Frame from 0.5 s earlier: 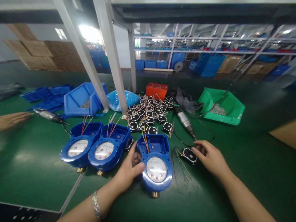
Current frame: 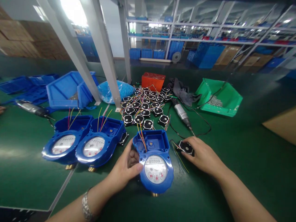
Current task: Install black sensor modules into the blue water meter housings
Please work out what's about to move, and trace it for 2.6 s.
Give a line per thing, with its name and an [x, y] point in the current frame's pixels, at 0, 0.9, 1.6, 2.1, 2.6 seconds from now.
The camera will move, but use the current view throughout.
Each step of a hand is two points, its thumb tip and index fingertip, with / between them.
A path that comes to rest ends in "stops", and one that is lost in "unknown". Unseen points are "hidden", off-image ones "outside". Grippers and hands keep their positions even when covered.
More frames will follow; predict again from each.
blue water meter housing: [154, 162] [159, 165] [157, 171] [157, 171] [155, 168]
black sensor module with wires: [185, 147] [186, 148] [178, 129] [163, 137] [160, 142]
left hand: [142, 163]/[136, 138] [153, 154]/[150, 131] [159, 123]/[167, 121] [147, 138]/[139, 130] [140, 142]/[145, 134]
right hand: [183, 152]/[184, 145] [185, 152]/[184, 145] [175, 137]/[176, 123] [164, 145]/[160, 134] [162, 149]/[156, 140]

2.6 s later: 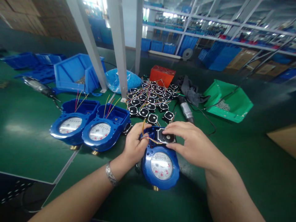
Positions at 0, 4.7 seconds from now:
blue water meter housing: [160, 160] [165, 170]
black sensor module with wires: [166, 136] [166, 147]
left hand: [146, 133]/[152, 127] [167, 147]/[169, 138]

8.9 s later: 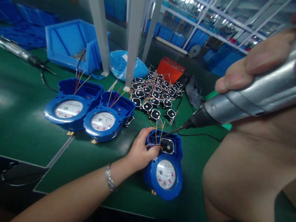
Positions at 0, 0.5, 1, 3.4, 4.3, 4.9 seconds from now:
blue water meter housing: [164, 166] [164, 165] [161, 165] [249, 178] stops
blue water meter housing: [108, 117] [108, 117] [108, 117] [116, 116] [132, 139] [151, 154]
black sensor module with wires: [167, 146] [167, 145] [164, 146] [248, 166] stops
black sensor module with wires: [129, 120] [129, 120] [129, 120] [129, 120] [173, 155] [191, 160]
left hand: [157, 146]/[157, 130] [156, 146]/[157, 131] [157, 146]/[156, 131] [119, 126]/[114, 110] [131, 151]/[132, 131] [145, 146]/[135, 121]

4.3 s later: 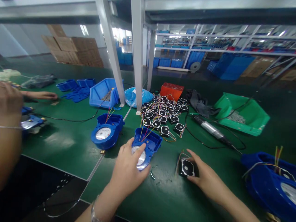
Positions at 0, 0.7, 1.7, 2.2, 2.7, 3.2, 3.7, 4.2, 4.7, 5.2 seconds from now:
blue water meter housing: [144, 150] [161, 162] [175, 176] stops
black sensor module with wires: [188, 168] [210, 173] [213, 165] [196, 145] [195, 148] [186, 151] [177, 154] [178, 156] [177, 156] [175, 157]
left hand: [145, 162]/[144, 144] [155, 155]/[145, 136] unknown
right hand: [190, 173]/[188, 149] [207, 176]/[206, 160] [213, 171]/[215, 161] [198, 152]/[195, 141] [197, 154]/[193, 143] [187, 156]/[183, 147] [179, 159]/[173, 151] [180, 160]/[173, 152] [178, 160]/[172, 152] [187, 140]/[183, 136]

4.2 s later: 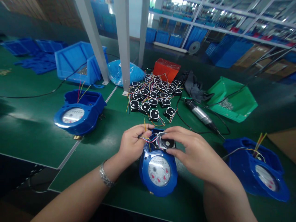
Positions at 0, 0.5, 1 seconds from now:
left hand: [150, 131]/[150, 140] [150, 132]/[149, 140] [154, 135]/[155, 129]
right hand: [168, 148]/[161, 139] [166, 147]/[160, 139] [179, 125]/[175, 121]

